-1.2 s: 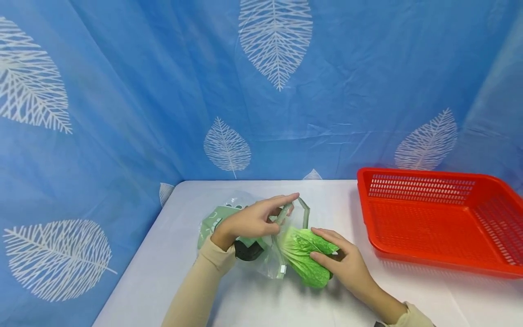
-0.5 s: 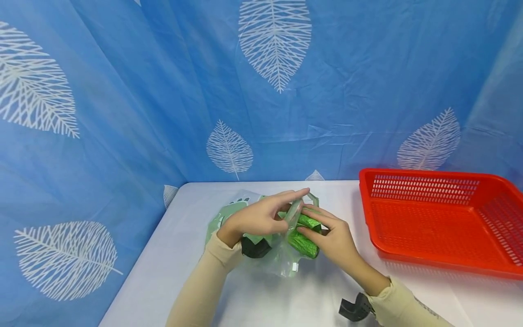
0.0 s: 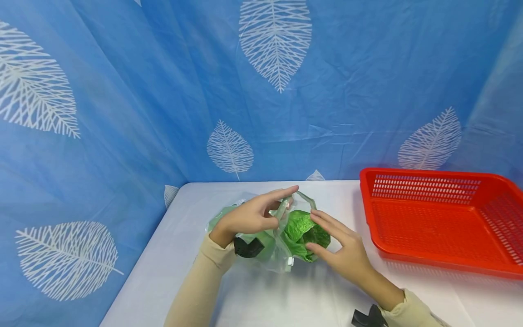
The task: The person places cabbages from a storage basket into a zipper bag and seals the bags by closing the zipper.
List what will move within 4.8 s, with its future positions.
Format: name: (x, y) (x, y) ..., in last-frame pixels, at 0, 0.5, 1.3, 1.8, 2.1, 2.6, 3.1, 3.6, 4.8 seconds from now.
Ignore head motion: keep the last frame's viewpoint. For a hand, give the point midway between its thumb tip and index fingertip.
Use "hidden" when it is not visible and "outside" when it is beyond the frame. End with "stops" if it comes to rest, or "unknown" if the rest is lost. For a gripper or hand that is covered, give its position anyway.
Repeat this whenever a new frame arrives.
green cabbage: (301, 234) (295, 234) (286, 224) (288, 201) (292, 190) (300, 187) (288, 183) (243, 185) (289, 230)
clear zipper bag with green dinosaur print: (263, 238) (261, 237) (264, 232) (271, 224) (280, 215) (295, 207) (281, 199) (237, 194) (271, 237)
left hand: (290, 204) (281, 201) (264, 189) (252, 173) (249, 161) (253, 146) (243, 143) (216, 134) (330, 237)
right hand: (313, 230) (325, 232) (318, 209) (318, 175) (324, 151) (329, 128) (310, 124) (249, 126) (336, 227)

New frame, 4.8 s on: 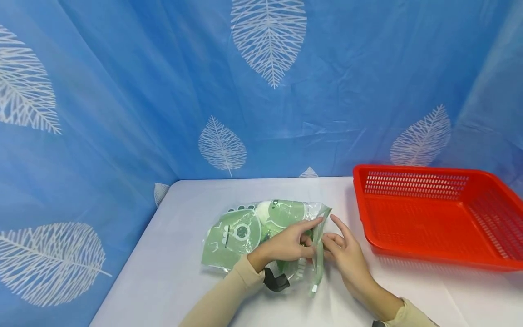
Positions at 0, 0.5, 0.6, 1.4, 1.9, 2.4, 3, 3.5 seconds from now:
clear zipper bag with green dinosaur print: (263, 236) (267, 242) (268, 243) (268, 243) (271, 244) (270, 246) (270, 246) hidden
left hand: (323, 236) (329, 243) (329, 246) (310, 299) (320, 295) (322, 299) (323, 300) unknown
right hand: (329, 225) (340, 244) (343, 248) (330, 285) (324, 293) (323, 298) (325, 284) unknown

